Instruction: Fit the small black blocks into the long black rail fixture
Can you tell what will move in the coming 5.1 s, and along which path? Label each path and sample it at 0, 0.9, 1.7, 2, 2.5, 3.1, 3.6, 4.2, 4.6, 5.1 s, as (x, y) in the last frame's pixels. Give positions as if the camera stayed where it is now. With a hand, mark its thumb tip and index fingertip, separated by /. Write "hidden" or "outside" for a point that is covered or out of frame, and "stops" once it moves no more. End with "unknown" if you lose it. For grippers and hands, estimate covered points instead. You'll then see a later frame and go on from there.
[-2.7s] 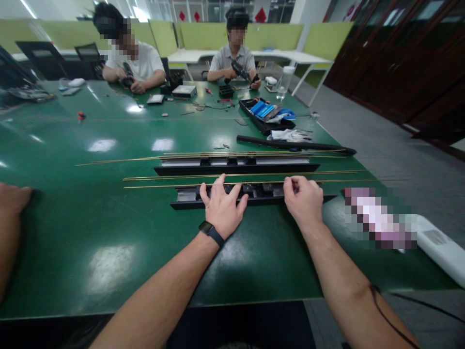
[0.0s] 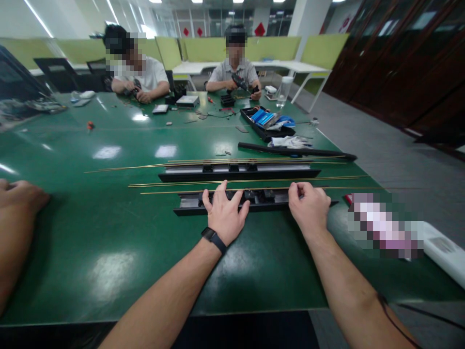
long thin brass rod: (281, 189) (284, 189) (283, 189) (283, 189) (284, 189) (282, 188) (280, 188) (280, 188) (273, 188) (269, 189)

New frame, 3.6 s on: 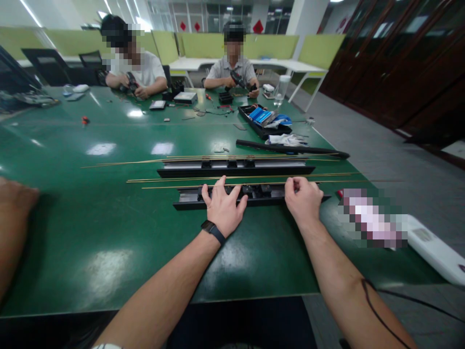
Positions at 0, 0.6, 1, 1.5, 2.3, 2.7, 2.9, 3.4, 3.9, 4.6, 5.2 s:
long thin brass rod: (277, 183) (277, 183) (270, 183) (266, 183) (252, 184) (245, 185) (245, 184) (237, 184) (231, 184) (225, 186) (219, 185)
right hand: (290, 180)/(289, 185) (289, 180)/(288, 184) (282, 182)/(282, 185) (285, 182)/(285, 185) (278, 184)/(277, 184) (276, 185)/(275, 184) (281, 182)/(280, 181) (278, 184)/(277, 182) (276, 185)/(275, 182) (283, 181)/(282, 184) (280, 183)/(278, 184)

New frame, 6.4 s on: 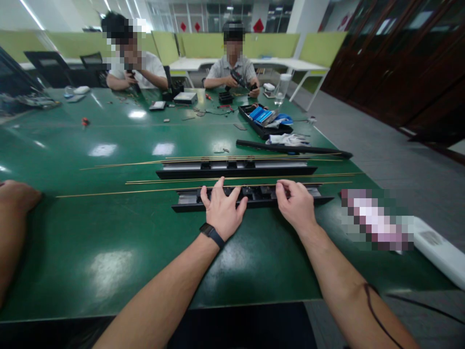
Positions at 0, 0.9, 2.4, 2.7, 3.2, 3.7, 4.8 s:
long thin brass rod: (204, 188) (196, 188) (188, 189) (187, 188) (187, 188) (191, 188) (185, 189)
right hand: (278, 185)/(277, 184) (279, 185)/(277, 185) (283, 183)/(281, 185) (280, 184)/(279, 185) (283, 183)/(281, 184) (290, 181)/(287, 185) (284, 184)/(282, 184)

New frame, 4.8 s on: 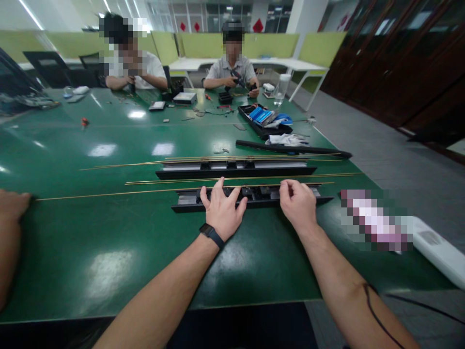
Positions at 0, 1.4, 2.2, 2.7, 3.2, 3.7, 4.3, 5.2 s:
long thin brass rod: (185, 189) (195, 188) (197, 188) (202, 188) (197, 188) (202, 187) (197, 188) (197, 188)

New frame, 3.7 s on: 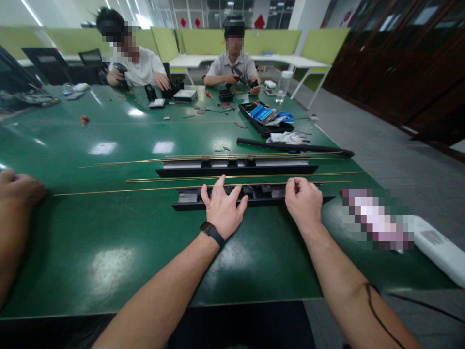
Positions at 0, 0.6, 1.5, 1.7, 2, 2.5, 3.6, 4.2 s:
right hand: (290, 180)/(288, 185) (284, 182)/(283, 184) (283, 183)/(281, 184) (283, 182)/(281, 184) (283, 182)/(281, 184) (289, 181)/(286, 184) (281, 183)/(278, 184) (287, 182)/(284, 183)

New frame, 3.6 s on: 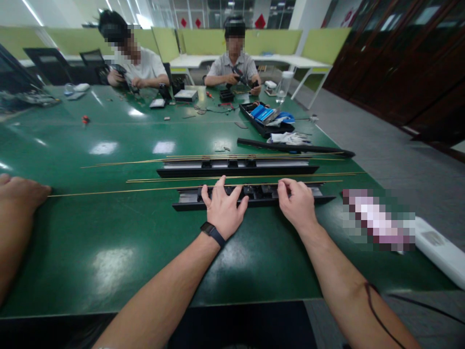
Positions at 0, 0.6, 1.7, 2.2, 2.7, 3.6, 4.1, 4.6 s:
long thin brass rod: (195, 187) (199, 187) (194, 187) (197, 187) (204, 186) (192, 187) (203, 187) (207, 187)
right hand: (281, 184)/(278, 184) (287, 182)/(284, 183) (280, 184)/(277, 184) (284, 182)/(281, 183) (291, 181)/(288, 183) (276, 186)/(274, 183) (289, 182)/(284, 183) (288, 182)/(286, 183)

